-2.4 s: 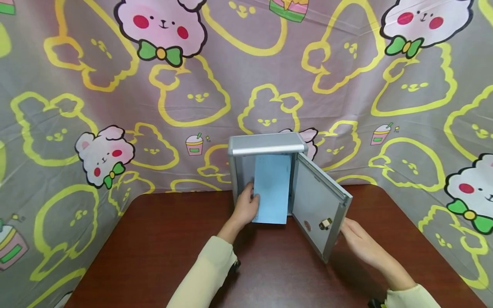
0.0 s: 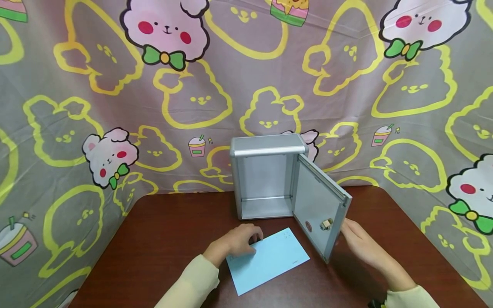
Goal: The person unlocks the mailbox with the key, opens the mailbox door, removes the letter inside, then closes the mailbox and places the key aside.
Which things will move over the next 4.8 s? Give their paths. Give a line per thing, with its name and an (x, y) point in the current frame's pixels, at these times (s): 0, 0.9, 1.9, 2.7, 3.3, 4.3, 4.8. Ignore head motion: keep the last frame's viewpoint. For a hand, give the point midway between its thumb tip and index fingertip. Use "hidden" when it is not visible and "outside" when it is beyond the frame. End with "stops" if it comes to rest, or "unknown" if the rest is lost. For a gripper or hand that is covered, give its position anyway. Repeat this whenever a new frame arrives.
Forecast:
silver-framed mailbox door: (320, 206) (320, 206) (317, 206) (314, 206) (307, 209) (294, 208) (292, 208)
left hand: (258, 247) (252, 219) (245, 131) stops
right hand: (331, 219) (330, 223) (327, 220) (323, 220) (315, 228) (299, 234) (293, 233)

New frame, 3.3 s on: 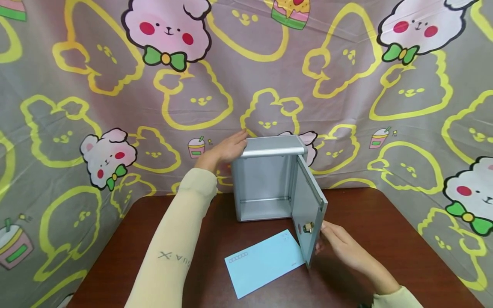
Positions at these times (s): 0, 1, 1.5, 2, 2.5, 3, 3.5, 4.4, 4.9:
silver-framed mailbox door: (307, 210) (295, 209) (292, 209) (285, 205) (279, 201) (275, 199) (273, 197) (270, 194) (270, 192)
small black-headed key: hidden (296, 228) (293, 227) (282, 224) (269, 218) (263, 214) (259, 211) (254, 206) (252, 203)
right hand: (315, 229) (299, 235) (294, 234) (285, 233) (271, 229) (265, 224) (261, 222) (254, 218) (252, 214)

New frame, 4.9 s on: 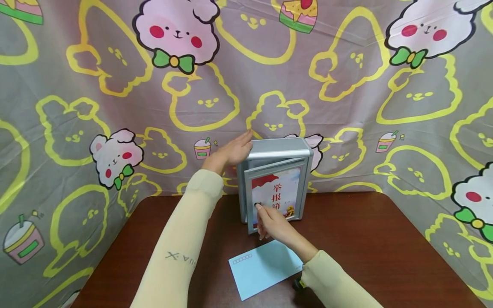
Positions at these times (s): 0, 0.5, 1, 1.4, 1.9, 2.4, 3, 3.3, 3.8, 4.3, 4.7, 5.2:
small black-headed key: (257, 204) (256, 202) (254, 197) stops
right hand: (257, 216) (255, 212) (252, 208) stops

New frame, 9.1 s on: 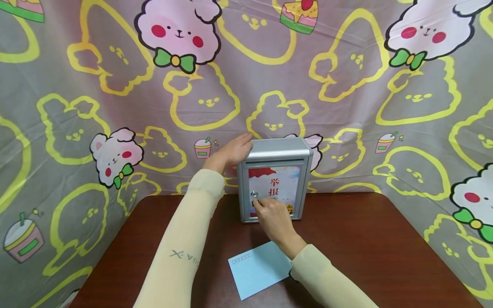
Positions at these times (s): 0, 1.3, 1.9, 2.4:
small black-headed key: (255, 200) (287, 213) (304, 234) hidden
right hand: (254, 203) (285, 220) (306, 239) unknown

